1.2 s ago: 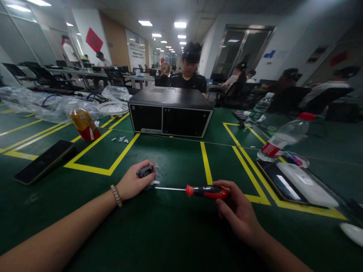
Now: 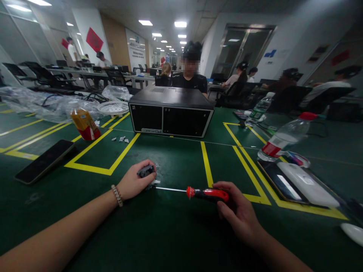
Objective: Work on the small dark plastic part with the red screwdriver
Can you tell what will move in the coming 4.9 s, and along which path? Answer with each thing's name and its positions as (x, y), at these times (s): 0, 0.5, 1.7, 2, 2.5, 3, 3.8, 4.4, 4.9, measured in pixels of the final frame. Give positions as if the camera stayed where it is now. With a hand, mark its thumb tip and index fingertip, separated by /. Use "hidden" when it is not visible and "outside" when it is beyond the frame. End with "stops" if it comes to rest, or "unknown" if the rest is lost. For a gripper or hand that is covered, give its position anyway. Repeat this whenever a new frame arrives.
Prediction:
right hand: (216, 199)/(213, 188) (219, 194)/(211, 188) (218, 199)/(215, 182) (219, 194)/(216, 191) (219, 192)/(216, 199) (217, 194)/(214, 184) (218, 192)/(214, 194) (218, 198)/(215, 186) (219, 189)/(216, 189)

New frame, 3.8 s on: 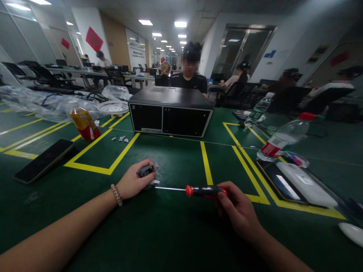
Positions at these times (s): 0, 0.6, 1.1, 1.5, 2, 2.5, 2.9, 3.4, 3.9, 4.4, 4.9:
right hand: (217, 191)/(214, 193) (217, 197)/(215, 186) (219, 189)/(216, 189) (216, 193)/(214, 190) (216, 190)/(213, 190) (213, 191)/(211, 190) (213, 193)/(212, 190) (213, 192)/(210, 190) (211, 194)/(207, 194) (213, 191)/(211, 190) (216, 193)/(214, 191)

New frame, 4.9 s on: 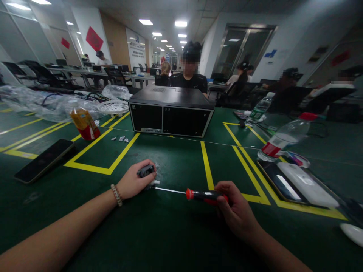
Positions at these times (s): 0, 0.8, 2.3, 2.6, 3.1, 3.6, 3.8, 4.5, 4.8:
right hand: (217, 193)/(214, 191) (214, 194)/(221, 182) (219, 193)/(220, 185) (218, 195)/(221, 187) (219, 193)/(216, 191) (218, 193)/(216, 200) (217, 193)/(215, 197) (218, 198)/(212, 181) (217, 195)/(214, 186)

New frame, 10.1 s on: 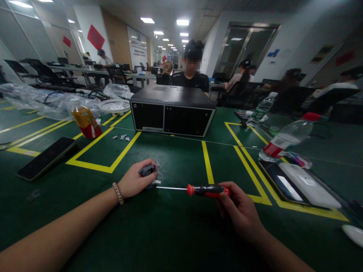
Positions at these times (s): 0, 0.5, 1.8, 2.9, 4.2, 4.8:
right hand: (218, 191)/(214, 188) (217, 197)/(214, 183) (220, 196)/(222, 207) (219, 196)/(216, 184) (217, 195)/(214, 182) (217, 193)/(216, 196)

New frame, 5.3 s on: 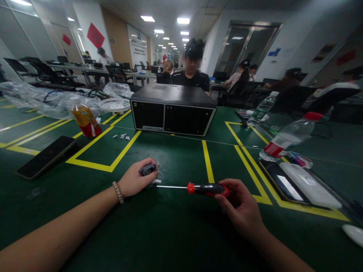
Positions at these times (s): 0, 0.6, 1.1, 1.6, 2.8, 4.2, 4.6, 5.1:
right hand: (216, 194)/(219, 185) (218, 193)/(215, 182) (218, 192)/(215, 181) (219, 192)/(217, 194) (218, 193)/(215, 193) (217, 190)/(217, 175) (218, 190)/(218, 188) (219, 193)/(218, 179)

